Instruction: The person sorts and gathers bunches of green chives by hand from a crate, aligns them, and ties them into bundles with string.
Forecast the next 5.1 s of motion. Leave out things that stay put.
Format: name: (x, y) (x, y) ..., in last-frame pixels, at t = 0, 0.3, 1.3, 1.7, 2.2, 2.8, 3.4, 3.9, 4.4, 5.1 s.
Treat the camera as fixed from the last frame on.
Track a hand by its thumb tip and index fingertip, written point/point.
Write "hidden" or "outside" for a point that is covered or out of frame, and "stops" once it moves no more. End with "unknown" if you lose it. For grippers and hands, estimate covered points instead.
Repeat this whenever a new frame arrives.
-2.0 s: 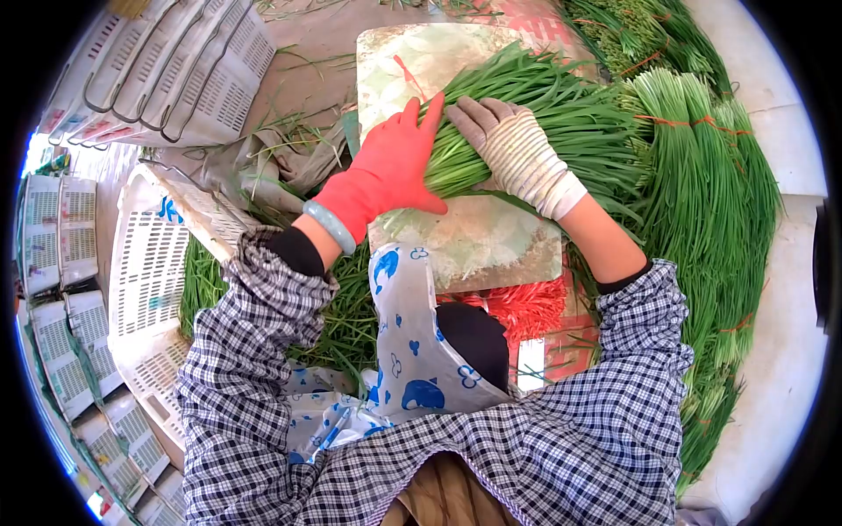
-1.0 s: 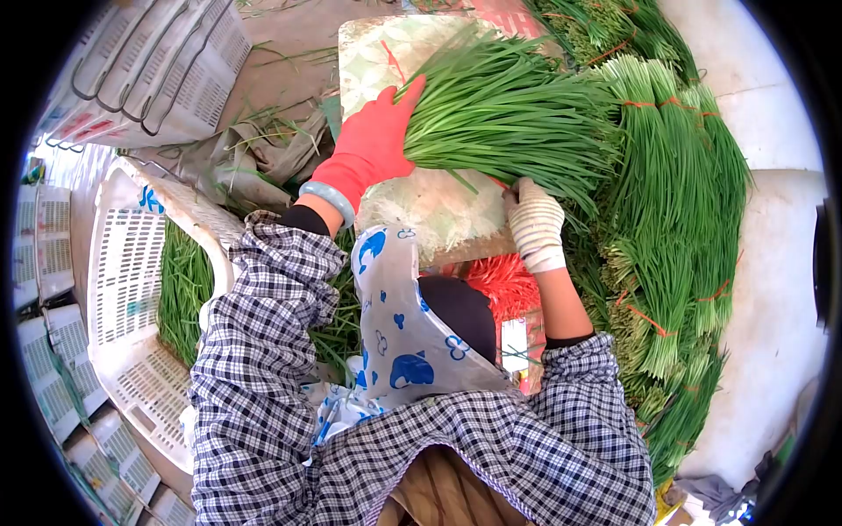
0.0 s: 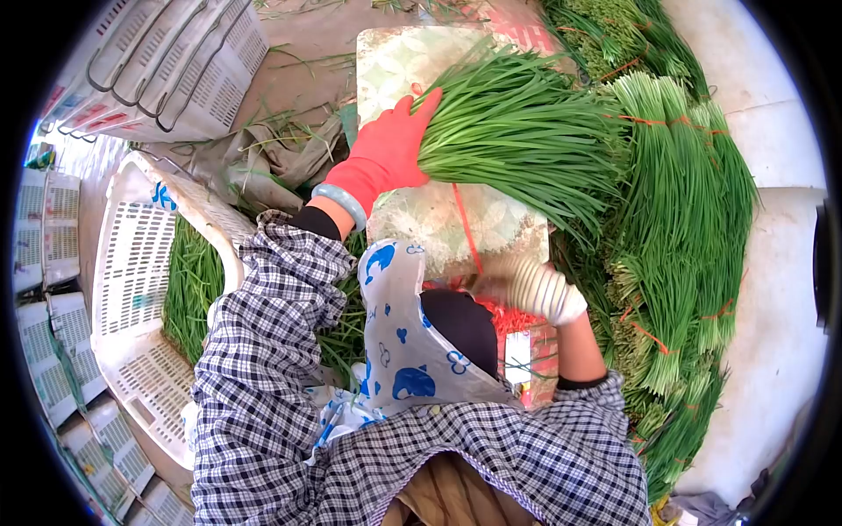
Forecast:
bunch of green chives: (497, 128) (503, 127) (504, 126) (494, 112) (489, 119) (489, 146) (513, 135) stops
red tying string: (462, 213) (462, 196) (459, 187) (465, 158) (531, 160) (455, 139) (456, 159) (457, 183) stops
left hand: (423, 171)/(437, 90) (426, 173)/(440, 91) (429, 167)/(433, 86) (422, 167)/(423, 86) (419, 165)/(417, 85) (426, 167)/(418, 113) (418, 106)/(411, 104) (412, 101)/(415, 107) (407, 94)/(418, 103) (409, 96)/(404, 87)
right hand: (493, 281)/(492, 273) (471, 227)/(458, 217) (476, 226)/(462, 218) (457, 167)/(454, 161) (510, 165)/(504, 160) (425, 98)/(430, 95) (423, 98)/(434, 100) (426, 120)/(433, 122) (424, 121)/(436, 124) (421, 122)/(427, 119)

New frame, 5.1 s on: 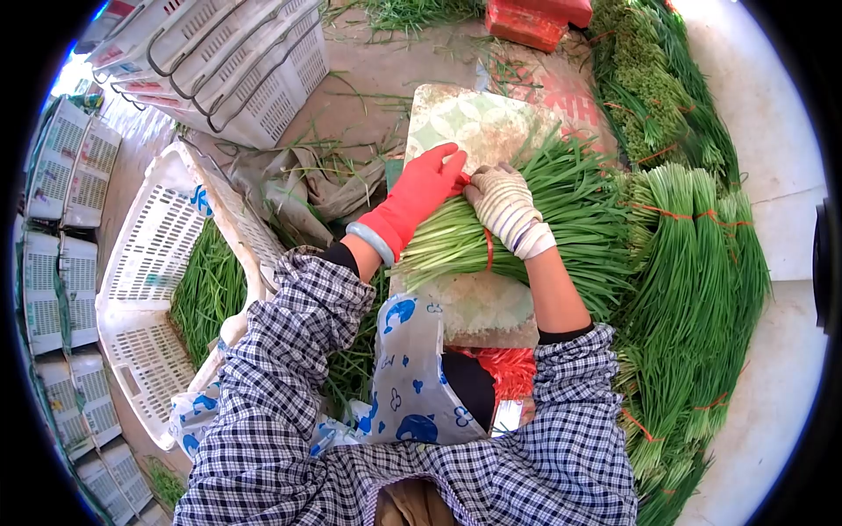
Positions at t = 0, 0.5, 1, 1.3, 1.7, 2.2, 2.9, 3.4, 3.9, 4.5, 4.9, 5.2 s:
bunch of green chives: (550, 217) (550, 217) (570, 236) (571, 230) (538, 212) (548, 201) (596, 165) (605, 164) (580, 219) (554, 247) (540, 256) (530, 242)
red tying string: (489, 247) (486, 245) (488, 254) (494, 251) (501, 248) (510, 244) hidden hidden hidden hidden hidden (464, 240)
left hand: (461, 163)/(456, 151) (479, 188)/(513, 146) (489, 254)/(469, 183) (500, 230)/(496, 171) (494, 204)/(479, 198) (496, 193)/(490, 202) (449, 179)/(468, 140) (458, 182)/(472, 146) (515, 184)/(507, 138) (498, 204)/(485, 155) (466, 238)/(474, 184) (462, 244)/(477, 177)
right hand: (466, 189)/(471, 186) (471, 192)/(469, 183) (482, 218)/(484, 219) (487, 217)/(491, 219) (501, 244)/(503, 237) (539, 243)/(514, 214) (514, 229)/(510, 201) (498, 236)/(496, 207) (473, 260)/(468, 233) (473, 219)/(474, 197) (458, 244)/(452, 251) (448, 278)/(442, 277)

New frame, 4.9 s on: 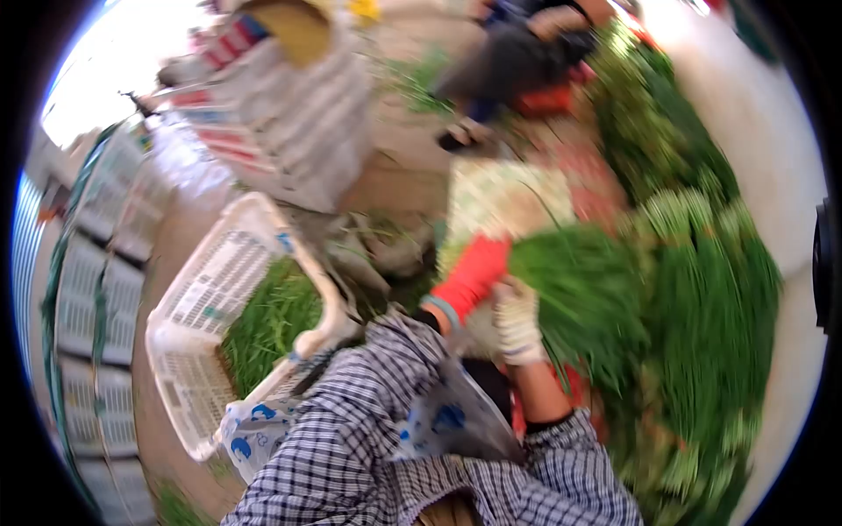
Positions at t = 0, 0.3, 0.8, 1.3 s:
left hand: (503, 281)/(507, 237) (500, 287)/(509, 231) (505, 298)/(542, 237) (447, 309)/(485, 254)
right hand: (498, 280)/(494, 286) (491, 310)/(486, 311) (521, 316)/(502, 307) (596, 299)/(604, 301)

